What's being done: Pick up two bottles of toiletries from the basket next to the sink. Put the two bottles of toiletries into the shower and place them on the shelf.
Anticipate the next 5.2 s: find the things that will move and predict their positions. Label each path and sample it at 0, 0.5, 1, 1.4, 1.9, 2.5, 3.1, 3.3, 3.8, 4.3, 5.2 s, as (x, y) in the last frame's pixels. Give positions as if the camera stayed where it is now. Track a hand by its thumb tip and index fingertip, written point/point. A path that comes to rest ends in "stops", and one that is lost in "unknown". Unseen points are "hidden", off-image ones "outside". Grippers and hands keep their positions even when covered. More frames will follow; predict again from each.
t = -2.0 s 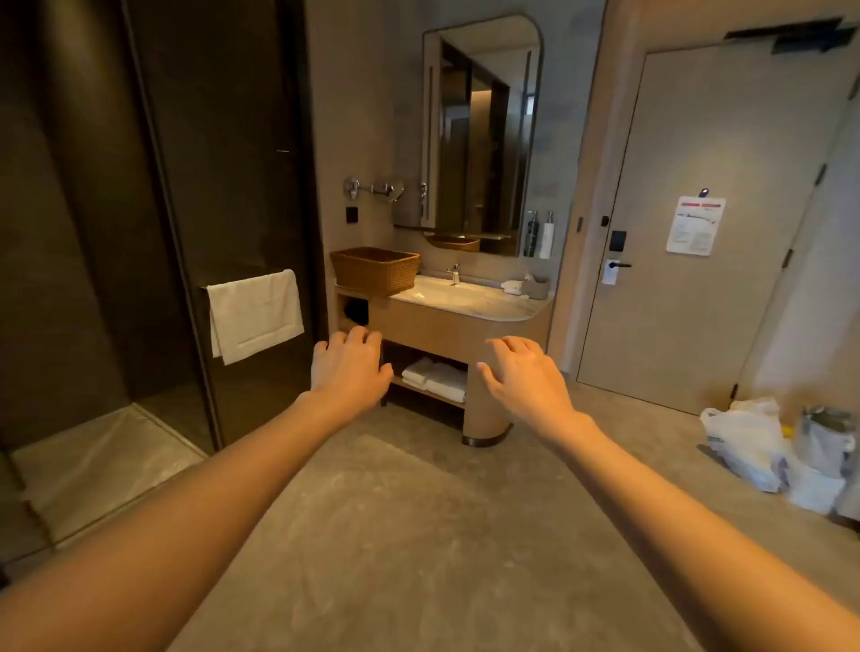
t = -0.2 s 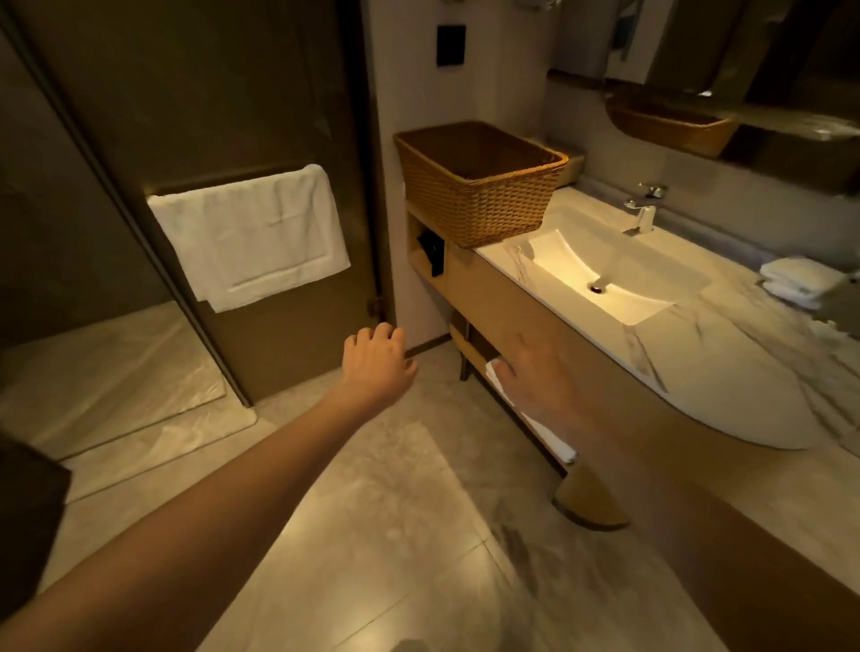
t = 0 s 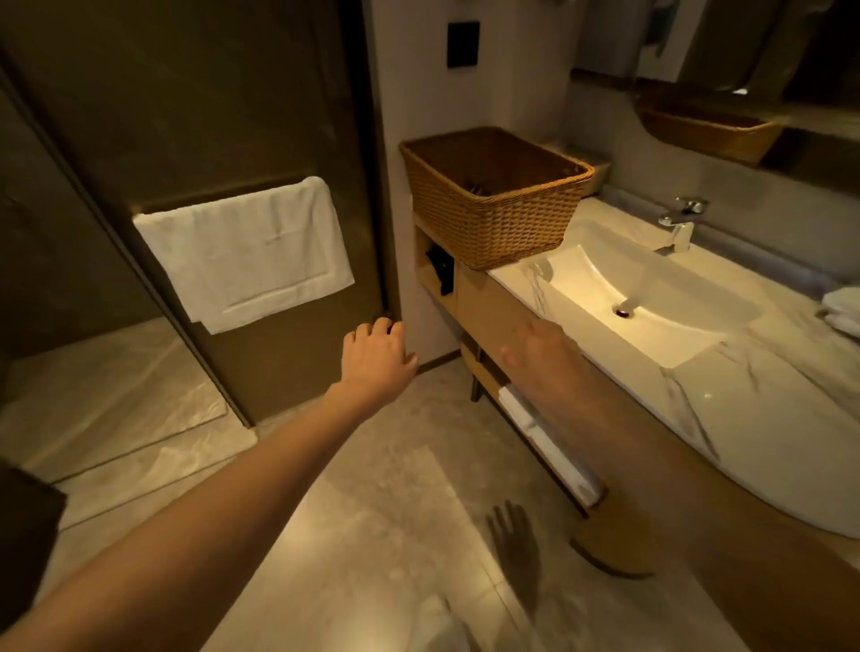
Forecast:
dark green body cleanser pump bottle: hidden (460, 191) (460, 191) (460, 191) (456, 209) (462, 184) (439, 90) (405, 60) (211, 124) outside outside
dark green body cleanser pump bottle: hidden (508, 199) (508, 199) (508, 199) (515, 218) (515, 220) (489, 98) (466, 43) (294, 65) (4, 133) outside
left hand: (416, 352)/(401, 328) (420, 230)/(408, 214) (452, 153)/(444, 141) (468, 175)/(462, 158) (468, 205)/(458, 187) (472, 183)/(466, 162) (451, 98)/(426, 64) (418, 68)/(382, 30) (234, 115)/(166, 71) outside outside
right hand: (506, 343)/(519, 341) (477, 205)/(478, 197) (487, 157)/(490, 145) (491, 180)/(497, 168) (498, 203)/(514, 199) (493, 206)/(508, 207) (474, 101)/(486, 89) (449, 58)/(459, 34) (264, 79)/(265, 51) outside outside

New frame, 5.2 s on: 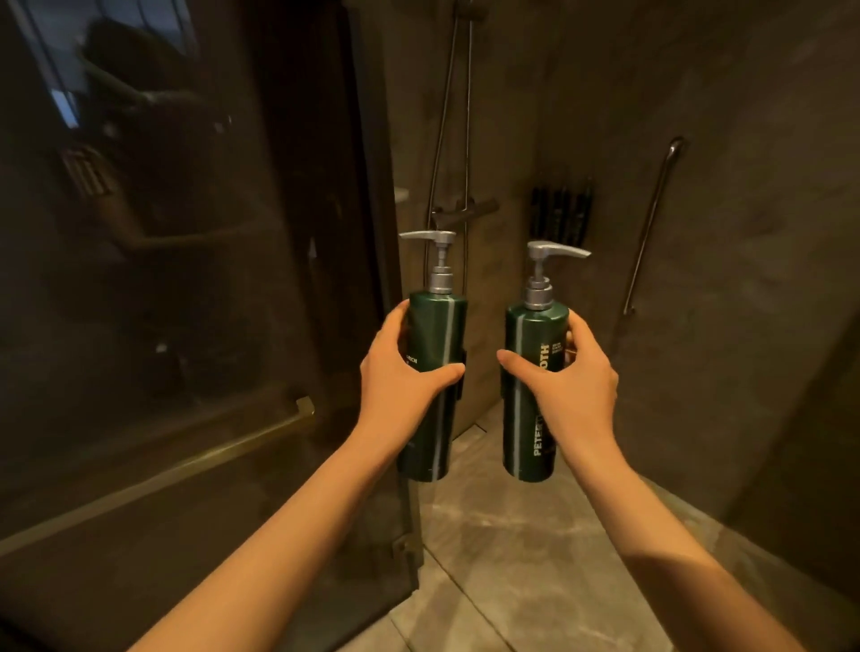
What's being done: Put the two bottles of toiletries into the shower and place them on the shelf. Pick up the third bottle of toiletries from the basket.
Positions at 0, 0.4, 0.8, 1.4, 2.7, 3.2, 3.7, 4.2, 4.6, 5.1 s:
dark green body cleanser pump bottle: (431, 372) (464, 249) (476, 235) (433, 167) (354, 149) (344, 151) (337, 150) (341, 152) (341, 152) hidden
dark green body cleanser pump bottle: (533, 378) (538, 236) (542, 233) (473, 166) (380, 146) (367, 151) (357, 150) (363, 149) (363, 149) hidden
left hand: (465, 362)/(417, 292) (484, 247)/(457, 203) (491, 233)/(466, 200) (445, 165)/(419, 134) (367, 160)/(342, 133) (361, 173)/(334, 147) (354, 172)/(327, 149) (384, 175)/(364, 159) (439, 260)/(422, 255) (512, 412)/(500, 424)
right hand: (498, 353)/(542, 303) (517, 230)/(549, 197) (526, 227)/(547, 204) (462, 162)/(464, 144) (375, 141)/(371, 121) (372, 173)/(366, 152) (361, 171)/(356, 154) (394, 164)/(388, 146) (439, 239)/(424, 230) (489, 368)/(470, 380)

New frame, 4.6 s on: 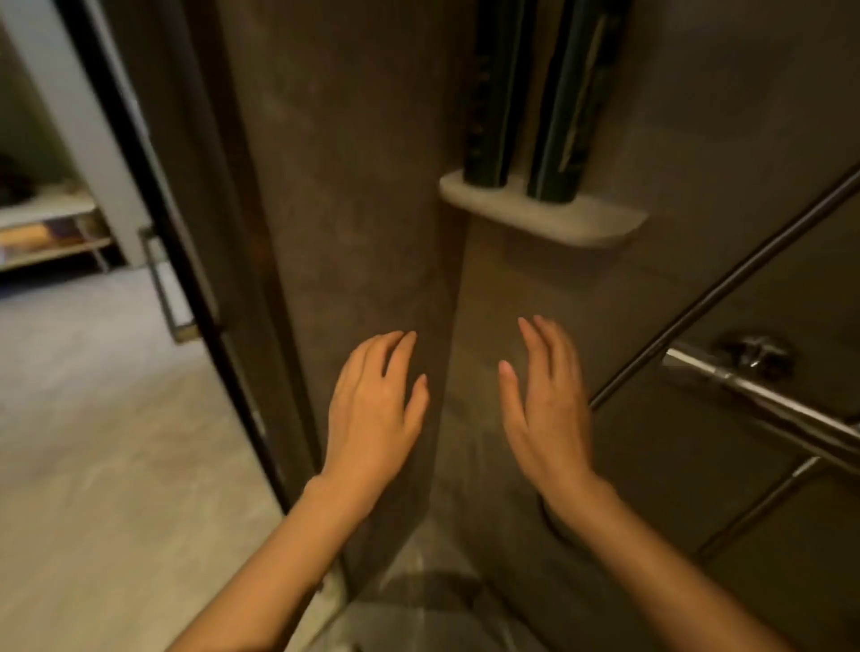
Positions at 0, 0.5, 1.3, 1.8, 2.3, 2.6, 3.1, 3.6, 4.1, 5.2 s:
left hand: (421, 378)/(408, 337) (99, 632)/(73, 596) outside outside outside outside outside unknown
right hand: (508, 361)/(524, 321) (193, 568)/(217, 535) outside outside outside outside outside unknown

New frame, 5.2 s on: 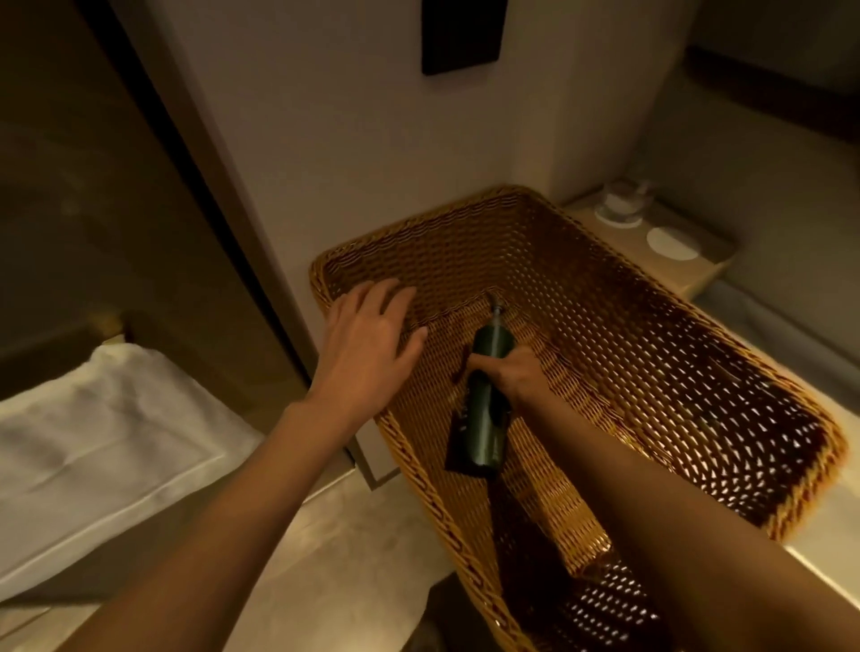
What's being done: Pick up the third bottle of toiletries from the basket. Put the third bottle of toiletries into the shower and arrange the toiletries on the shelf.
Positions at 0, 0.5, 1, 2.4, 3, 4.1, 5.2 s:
dark green shampoo pump bottle: (488, 390) (473, 248) outside hidden hidden hidden hidden
left hand: (422, 325)/(409, 285) (407, 309)/(391, 266) outside unknown
right hand: (460, 362)/(494, 357) (434, 229)/(485, 153) unknown

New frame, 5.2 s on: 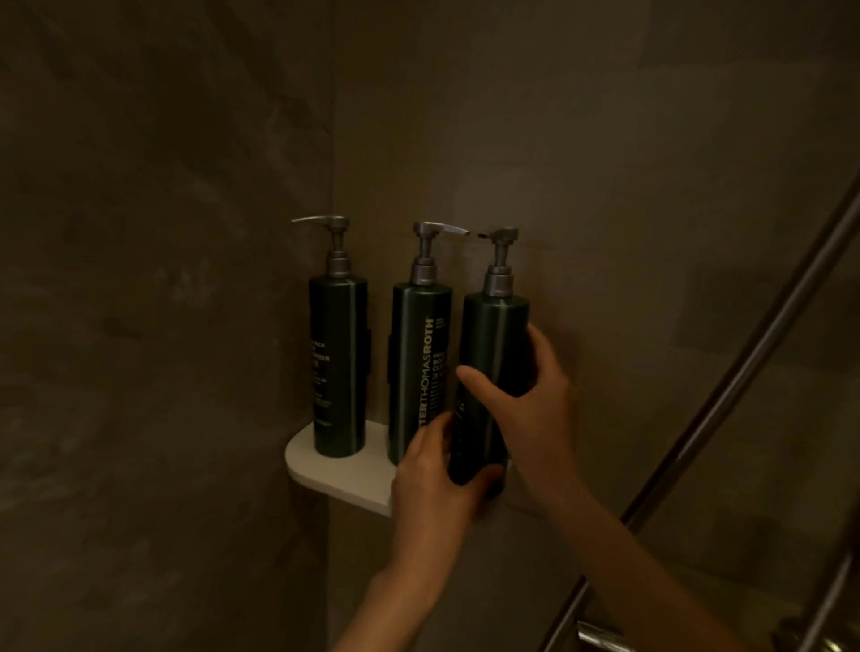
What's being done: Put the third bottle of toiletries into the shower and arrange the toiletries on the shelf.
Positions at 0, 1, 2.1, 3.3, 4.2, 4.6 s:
dark green body cleanser pump bottle: (419, 363) (419, 363) (403, 357) (409, 361) (419, 363) (421, 364)
left hand: (502, 463)/(461, 400) (358, 403)/(315, 349) (366, 399)/(337, 357) (437, 389)/(381, 331) (447, 400)/(397, 336) (441, 402)/(402, 340)
right hand: (461, 368)/(509, 317) (375, 426)/(401, 349) (373, 390)/(432, 350) (457, 382)/(532, 345) (455, 407)/(515, 362) (456, 408)/(514, 368)

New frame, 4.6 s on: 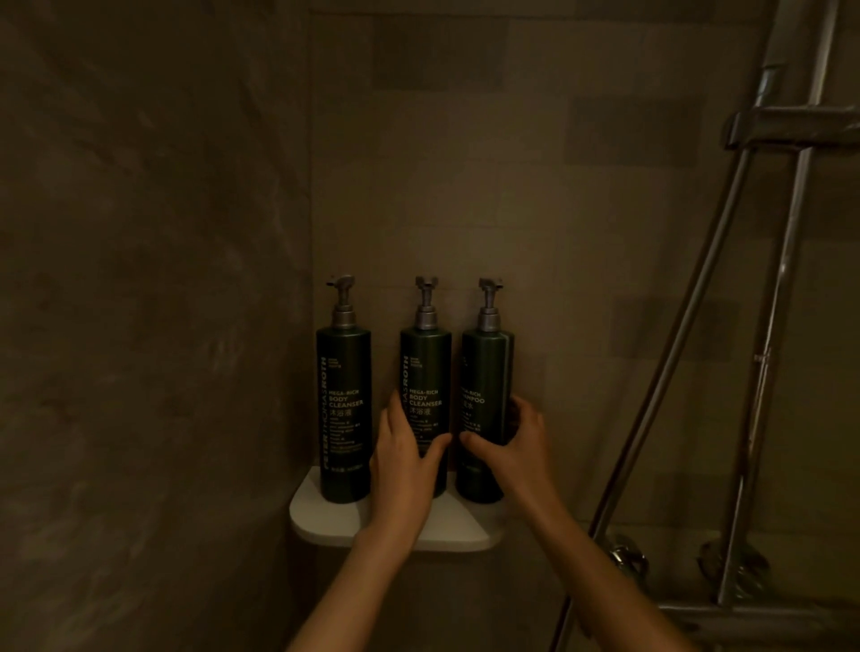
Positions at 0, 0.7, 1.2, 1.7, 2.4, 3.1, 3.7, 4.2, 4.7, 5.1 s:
dark green body cleanser pump bottle: (425, 401) (422, 401) (423, 401) (421, 400) (420, 402) (409, 401) (400, 406) (412, 402) stops
left hand: (448, 432)/(400, 382) (442, 432)/(398, 385) (444, 433)/(398, 384) (446, 434)/(397, 386) (381, 417)/(346, 369) (362, 418)/(310, 375) (365, 427)/(316, 381) stops
right hand: (459, 435)/(496, 392) (458, 433)/(497, 391) (459, 433)/(498, 391) (456, 434)/(498, 393) (407, 419)/(447, 360) (380, 429)/(428, 386) (371, 433)/(422, 388) (391, 426)/(439, 388) stops

